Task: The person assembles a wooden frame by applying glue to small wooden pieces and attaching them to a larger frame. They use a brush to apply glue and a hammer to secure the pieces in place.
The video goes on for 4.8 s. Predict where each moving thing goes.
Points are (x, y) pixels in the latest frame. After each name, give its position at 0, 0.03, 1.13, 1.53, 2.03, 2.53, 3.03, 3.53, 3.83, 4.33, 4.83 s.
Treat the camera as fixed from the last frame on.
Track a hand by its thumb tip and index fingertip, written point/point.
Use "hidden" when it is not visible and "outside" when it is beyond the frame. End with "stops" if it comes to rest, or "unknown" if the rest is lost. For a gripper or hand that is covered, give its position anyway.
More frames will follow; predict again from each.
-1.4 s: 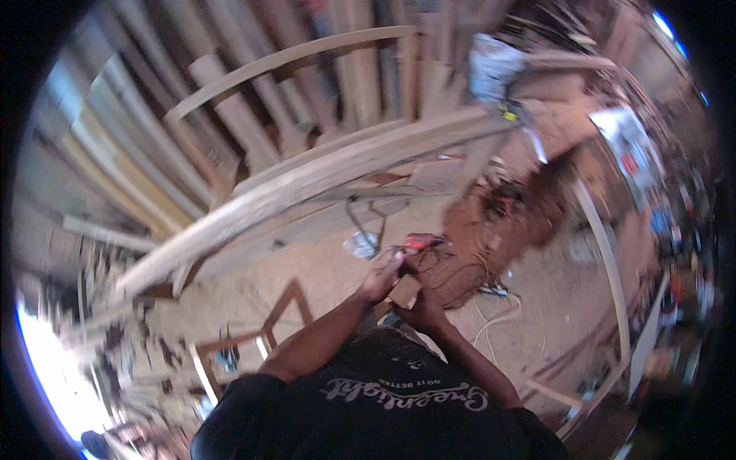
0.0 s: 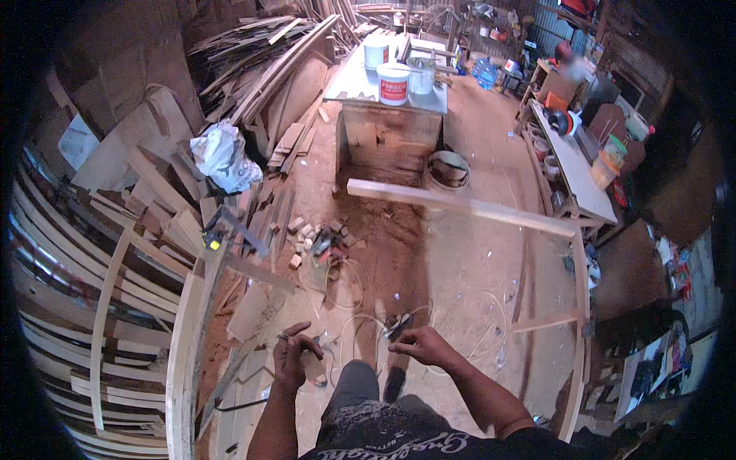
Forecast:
short wooden block: (311, 366) (315, 359) (336, 195) (334, 188) (349, 182) (353, 185) (357, 184) (356, 188) (353, 187) (357, 188) (353, 205)
thin wooden glue stick: hidden hidden (397, 65) (399, 62) (384, 66) (413, 53) (393, 71) (399, 71) (399, 75) (422, 61) (392, 77)
white round bucket lid: (393, 69) (393, 69) (393, 69) (389, 68) (393, 62) (415, 54) (420, 57) (420, 57) (420, 57) (419, 55) (391, 65)
dark marker pen: (284, 338) (290, 333) (321, 199) hidden hidden hidden (321, 190) hidden hidden hidden hidden
left hand: (293, 337)/(307, 324) (300, 330)/(314, 318) (313, 192)/(319, 202) (312, 181)/(316, 194) (311, 174)/(314, 189) (314, 177)/(317, 193) (314, 181)/(318, 192) (313, 181)/(316, 193) (311, 180)/(315, 191) (313, 180)/(314, 195) (314, 206)/(317, 214)
right hand: (395, 346)/(398, 346) (395, 335)/(398, 335) (402, 74)/(402, 75) (399, 69)/(398, 69) (390, 73)/(392, 72) (415, 61)/(419, 58) (398, 69)/(395, 71) (400, 73)/(399, 74) (402, 76)/(402, 76) (418, 64)/(421, 61) (394, 80)/(393, 77)

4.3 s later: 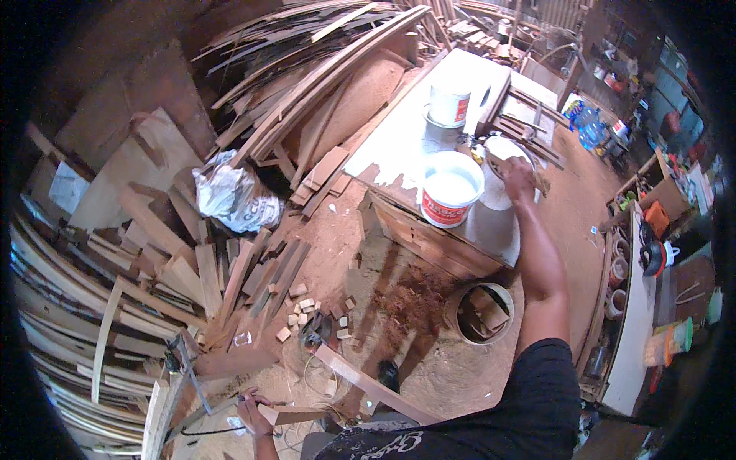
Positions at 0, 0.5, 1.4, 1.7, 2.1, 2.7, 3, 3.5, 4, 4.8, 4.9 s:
short wooden block: (293, 415) (290, 425) outside outside outside (211, 444) (205, 435) (210, 439) stops
thin wooden glue stick: (511, 168) (445, 191) (252, 365) outside outside (196, 442) (196, 436) (192, 447) (183, 452) (164, 437) (161, 436)
white round bucket lid: (509, 155) (449, 172) (443, 189) (441, 196) stops
long wooden beam: (155, 426) (155, 426) (155, 426) (155, 426) (155, 426) (155, 426) (155, 426) (163, 435) (167, 428) (173, 420) (175, 419)
dark marker pen: hidden hidden outside outside outside outside outside (151, 443) (147, 438) stops
left hand: (245, 395)/(255, 390) (247, 411)/(256, 405) outside outside outside outside outside (155, 446)/(150, 436) (150, 441)/(149, 433) stops
right hand: (503, 169)/(510, 162) (448, 194)/(449, 187) (248, 366)/(251, 357) outside outside (203, 452)/(200, 442) (198, 441)/(198, 431) (201, 454)/(204, 448) (189, 455)/(192, 452) (171, 442)/(172, 436) (167, 440)/(169, 435)

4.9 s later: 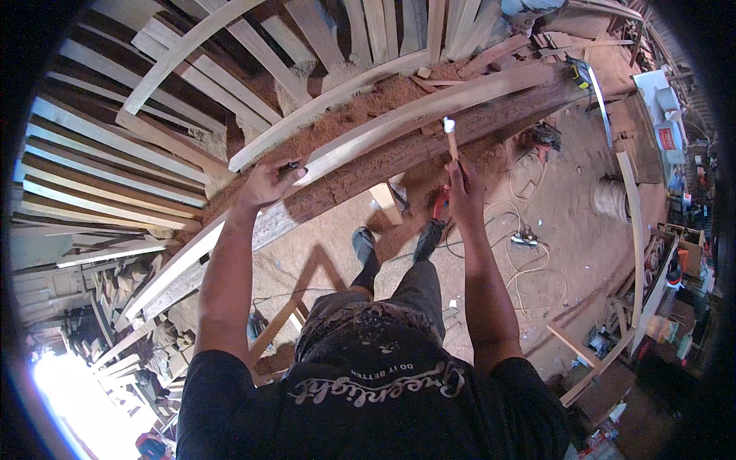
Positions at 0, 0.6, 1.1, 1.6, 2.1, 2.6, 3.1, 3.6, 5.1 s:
thin wooden glue stick: (454, 152) (446, 114) (449, 135) (419, 140) (266, 133) (272, 129) (289, 118) (294, 117) (278, 130)
long wooden beam: (322, 160) (325, 155) (343, 156) (352, 161) stops
metal try square: (599, 98) (599, 98) (599, 98) (599, 98) (592, 98) (683, 159) (390, 127) (417, 114) (595, 93)
dark marker pen: (287, 167) (285, 161) (317, 143) (394, 170) (264, 147) (277, 142) (290, 138) (297, 136) (274, 141)
left hand: (303, 175)/(300, 160) (299, 183)/(289, 161) (332, 162)/(321, 143) (406, 164)/(404, 157) (267, 138)/(275, 140) (276, 141)/(281, 137) (297, 127)/(305, 136) (302, 127)/(308, 140) (283, 135)/(288, 143)
right hand: (450, 166)/(448, 158) (424, 112)/(427, 120) (435, 139)/(434, 143) (467, 135)/(454, 133) (609, 138)/(604, 132) (689, 161)/(681, 142) (415, 141)/(417, 153) (444, 130)/(444, 139) (606, 117)/(604, 113)

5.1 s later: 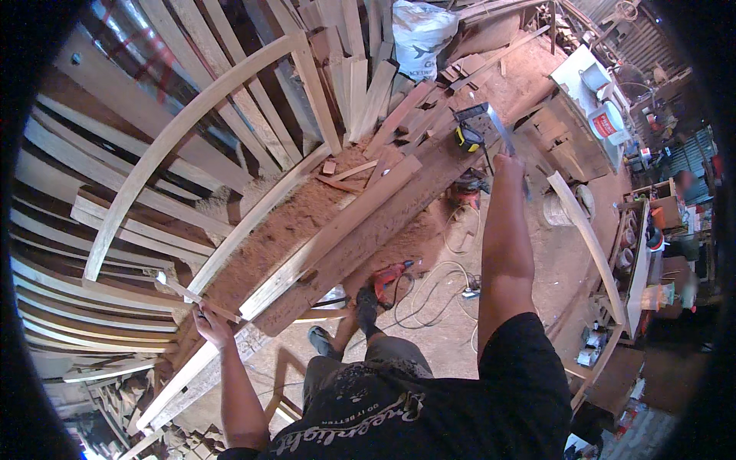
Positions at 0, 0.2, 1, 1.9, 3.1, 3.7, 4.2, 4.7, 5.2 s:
thin wooden glue stick: (198, 299) (200, 298) (283, 278) (314, 282) (306, 287) (307, 282) (307, 281) (309, 276) (461, 330)
long wooden beam: (285, 276) (285, 276) (285, 276) (282, 282) (274, 283) (275, 278) (272, 270) (256, 266) (239, 260)
metal try square: (501, 132) (494, 137) (499, 150) stops
dark marker pen: (198, 309) (201, 312) (293, 323) (223, 310) (224, 309) (225, 305) (224, 303) (214, 298) (283, 319)
left hand: (202, 304)/(209, 306) (203, 305)/(206, 303) (293, 313)/(293, 315) (223, 304)/(222, 308) (224, 303)/(223, 305) (225, 301)/(223, 304) (225, 298)/(225, 298) (217, 294)/(216, 290) (293, 311)/(292, 309)
right hand: (520, 154)/(518, 149) (506, 156)/(502, 150) (283, 289)/(279, 283) (327, 296)/(312, 277) (324, 295)/(307, 277) (323, 296)/(309, 278) (314, 293)/(298, 276) (311, 295)/(305, 277) (464, 337)/(454, 323)

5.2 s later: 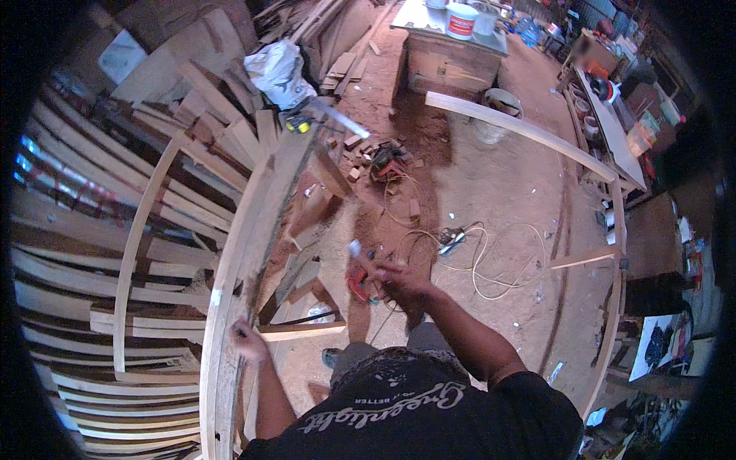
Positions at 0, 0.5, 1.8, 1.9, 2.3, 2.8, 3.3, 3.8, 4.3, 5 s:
thin wooden glue stick: (374, 270) (475, 172) (504, 53) (504, 52) (478, 19) stops
dark marker pen: (239, 331) (382, 239) hidden hidden (459, 7) stops
left hand: (243, 321)/(244, 321) (384, 257)/(369, 267) (464, 21)/(464, 20) (465, 20)/(464, 20) (463, 8)/(460, 6) stops
right hand: (376, 275)/(368, 269) (479, 158)/(467, 152) (503, 47)/(500, 48) (503, 46)/(499, 47) (483, 23)/(475, 19) stops

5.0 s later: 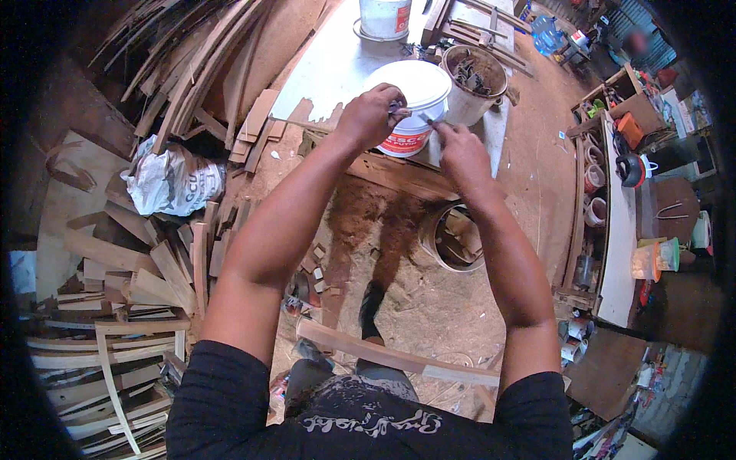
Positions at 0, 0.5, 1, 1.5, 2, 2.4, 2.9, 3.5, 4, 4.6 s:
thin wooden glue stick: (443, 131) (468, 155) (487, 159) (406, 80) hidden hidden hidden hidden hidden hidden
long wooden beam: hidden hidden hidden hidden (190, 434) (190, 434) (190, 434) (186, 428) (192, 414) (213, 436)
dark marker pen: (396, 107) (398, 114) (363, 158) (327, 205) (295, 251) (263, 388) outside outside outside hidden
left hand: (407, 111)/(402, 103) (408, 115)/(403, 108) (409, 123)/(406, 118) (406, 136)/(406, 113) (304, 259)/(317, 253) (274, 390)/(280, 381) outside outside outside outside
right hand: (451, 144)/(439, 126) (453, 149)/(443, 135) (489, 168)/(486, 150) (407, 82)/(405, 71) (291, 252)/(290, 241) (261, 397)/(257, 391) outside (179, 438)/(168, 432) (187, 423)/(172, 413) (213, 457)/(196, 455)

